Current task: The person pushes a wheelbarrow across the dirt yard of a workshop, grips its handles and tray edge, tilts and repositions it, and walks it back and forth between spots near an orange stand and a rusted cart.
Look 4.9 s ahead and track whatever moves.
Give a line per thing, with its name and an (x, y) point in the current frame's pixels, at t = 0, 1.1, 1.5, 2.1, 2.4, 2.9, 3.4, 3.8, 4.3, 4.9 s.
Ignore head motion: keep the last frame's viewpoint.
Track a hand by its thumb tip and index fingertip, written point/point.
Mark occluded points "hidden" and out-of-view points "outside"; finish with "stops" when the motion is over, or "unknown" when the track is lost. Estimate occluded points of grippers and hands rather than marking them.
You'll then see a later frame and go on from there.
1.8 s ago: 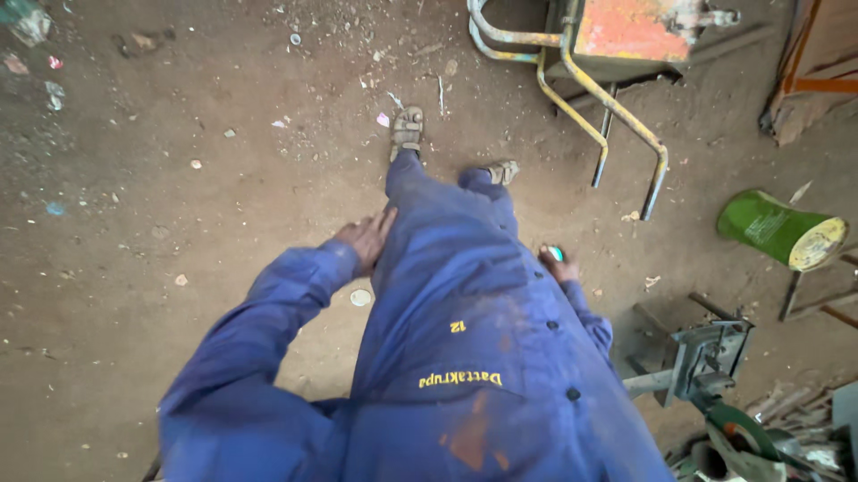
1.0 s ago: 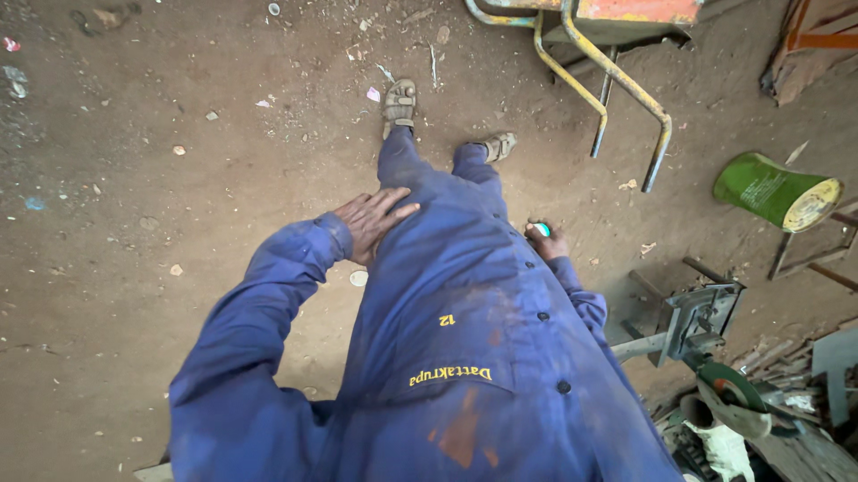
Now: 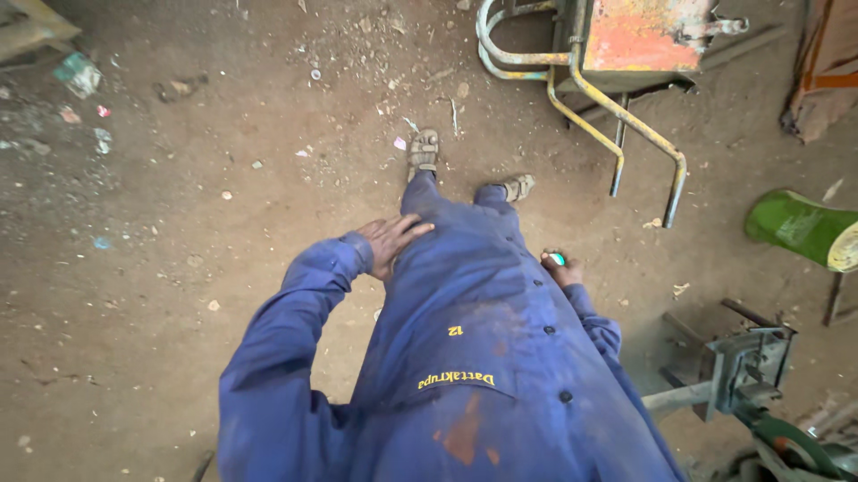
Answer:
small teal tape measure: (555, 258) (609, 277) (600, 337) (659, 342) (748, 366) (793, 335) (837, 305) (831, 262) outside outside
left hand: (389, 280)/(433, 226) (519, 193)/(509, 170) (562, 203)/(556, 183) (631, 226)/(622, 209) (695, 242)/(689, 226) (697, 253)/(681, 241) (701, 291)/(683, 280) (728, 230)/(710, 220) (752, 180)/(730, 173) (778, 159)/(754, 155)
right hand: (539, 248)/(542, 246) (601, 261)/(600, 260) (601, 321)/(599, 321) (665, 333)/(665, 329) (747, 348)/(746, 345) (789, 309)/(783, 313) (830, 289)/(823, 294) (830, 254)/(825, 258) outside outside

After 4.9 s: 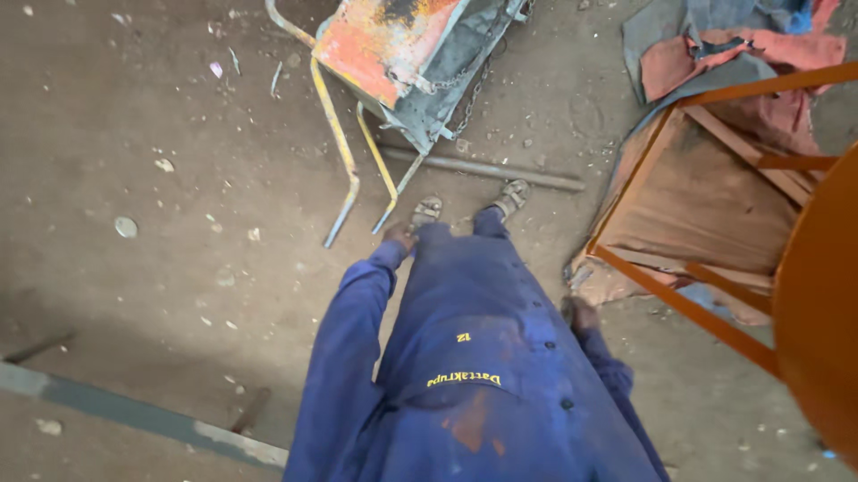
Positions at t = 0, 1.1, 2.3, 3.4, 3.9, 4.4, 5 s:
worn orange wheelbarrow: (402, 40) (402, 40) (402, 40) (402, 40) (415, 65) (417, 72) (422, 102)
small teal tape measure: (570, 309) (639, 246) hidden outside outside outside outside
left hand: (423, 231)/(414, 220) (494, 188)/(485, 183) (525, 40)/(519, 44) (615, 30)/(591, 42) (464, 17)/(448, 50) (488, 34)/(475, 64) (484, 73)/(497, 102)
right hand: (557, 290)/(555, 283) (634, 226)/(626, 231) (741, 17)/(741, 17) outside outside outside outside

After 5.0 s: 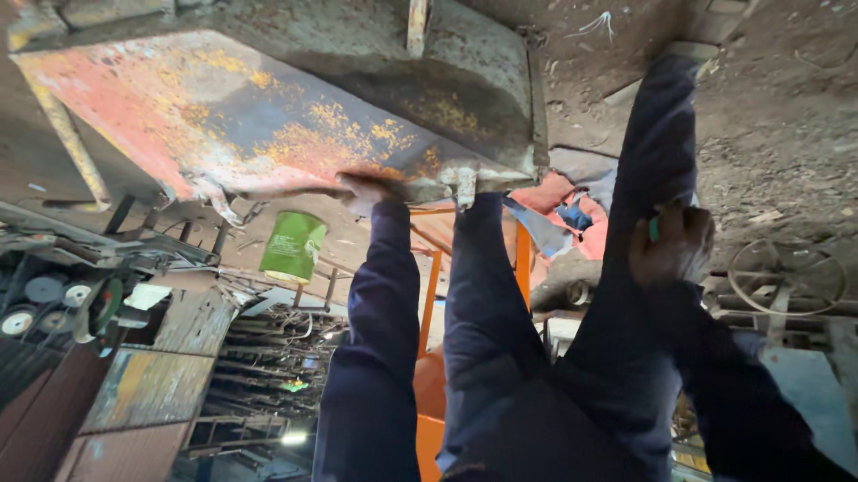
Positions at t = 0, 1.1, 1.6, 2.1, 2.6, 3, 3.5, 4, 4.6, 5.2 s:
worn orange wheelbarrow: (255, 100) (261, 98) (288, 84) (296, 58) (294, 57) (286, 65) (304, 98) (304, 94) (281, 94) (268, 81)
small teal tape measure: (654, 229) (636, 215) (657, 195) (670, 188) (660, 198) (661, 198) (661, 201) (657, 205) (661, 202) (649, 213)
left hand: (336, 177)/(342, 187) (354, 166)/(368, 172) (355, 150)/(372, 155) (351, 149)/(368, 145) (355, 148)/(364, 158) (359, 151)/(362, 164) (359, 156)/(362, 168) (360, 157)/(361, 168) (356, 158)/(353, 170) (348, 161)/(348, 175)
right hand: (641, 221)/(659, 209) (622, 211)/(640, 202) (641, 189)/(657, 178) (649, 182)/(664, 167) (648, 192)/(662, 176) (646, 198)/(661, 180) (648, 202)/(661, 185) (644, 204)/(657, 186) (648, 205)/(663, 185) (638, 212)/(653, 192)

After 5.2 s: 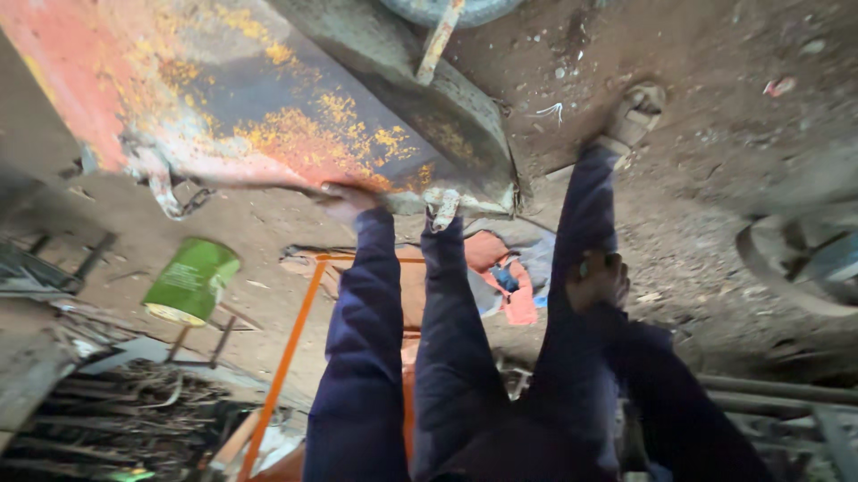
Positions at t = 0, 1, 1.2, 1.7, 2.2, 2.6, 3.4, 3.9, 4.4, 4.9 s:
worn orange wheelbarrow: (248, 80) (235, 80) (245, 85) (269, 81) (277, 76) (272, 78) (264, 78) (260, 80) (253, 80) (252, 79)
small teal tape measure: (583, 270) (585, 269) (591, 265) (598, 258) (601, 256) (602, 256) (599, 259) stops
left hand: (315, 178)/(306, 195) (309, 175)/(305, 193) (315, 173)/(306, 188) (323, 168)/(316, 182) (330, 168)/(320, 184) (326, 168)/(318, 183) (322, 172)/(313, 185) stops
right hand: (575, 269)/(587, 253) (577, 265)/(592, 252) (578, 266)/(592, 251) (588, 259)/(599, 243) stops

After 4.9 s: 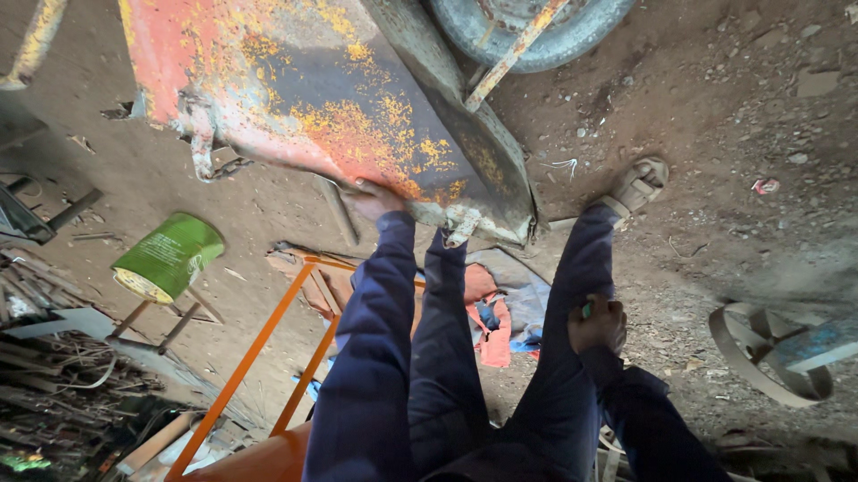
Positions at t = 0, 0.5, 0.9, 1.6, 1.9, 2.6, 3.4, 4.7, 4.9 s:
worn orange wheelbarrow: (311, 74) (311, 76) (311, 77) (304, 76) (297, 78) (299, 85) (295, 90) (305, 91) (299, 87)
small teal tape measure: (587, 311) (587, 310) (586, 310) (588, 156) (559, 84) (588, 50) hidden (610, 220) (618, 277)
left hand: (351, 171)/(331, 185) (351, 172)/(332, 185) (351, 171)/(332, 186) (350, 175)/(333, 191) (345, 180)/(336, 198) (346, 181)/(334, 199) stops
right hand: (578, 311)/(591, 297) (578, 312)/(590, 296) (577, 312)/(591, 297) (579, 128)/(585, 123) (569, 28)/(561, 42) outside/(591, 9) (606, 5)/(609, 3) (593, 215)/(605, 207) (602, 275)/(609, 260)

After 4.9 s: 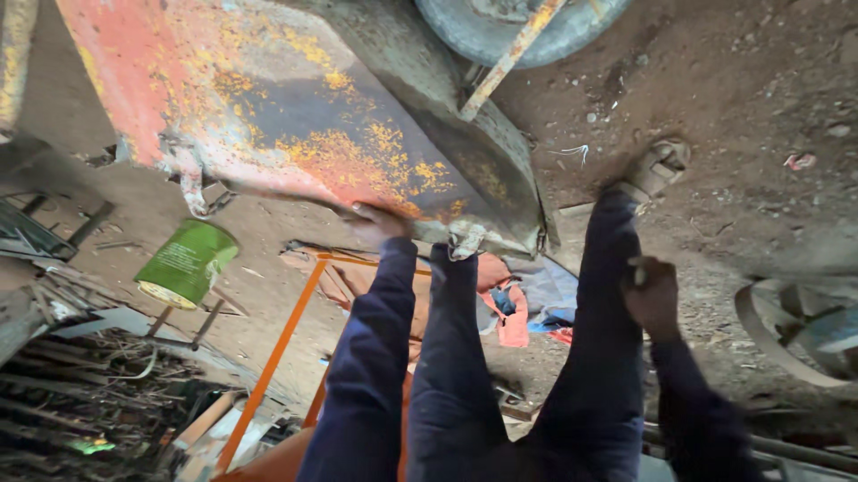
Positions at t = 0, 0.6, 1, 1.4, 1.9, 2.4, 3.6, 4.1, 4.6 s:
worn orange wheelbarrow: (288, 100) (276, 100) (279, 96) (292, 93) (325, 86) (326, 113) (325, 125) (348, 95) (352, 57)
small teal tape measure: (638, 274) (488, 315) (501, 307) (513, 300) (581, 281) (609, 274) (697, 260) (707, 240) (652, 251)
left hand: (351, 201)/(336, 215) (337, 197)/(320, 213) (340, 197)/(324, 215) (347, 193)/(332, 210) (365, 191)/(371, 187) (359, 200)/(353, 210) (350, 207)/(333, 226) (367, 198)/(361, 208) (387, 177)/(387, 186)
right hand: (621, 272)/(628, 257) (483, 320)/(483, 311) (470, 329)/(457, 319) (504, 310)/(491, 294) (568, 283)/(577, 263) (605, 279)/(603, 243) (685, 269)/(688, 229) (692, 249)/(695, 214) (637, 261)/(642, 231)

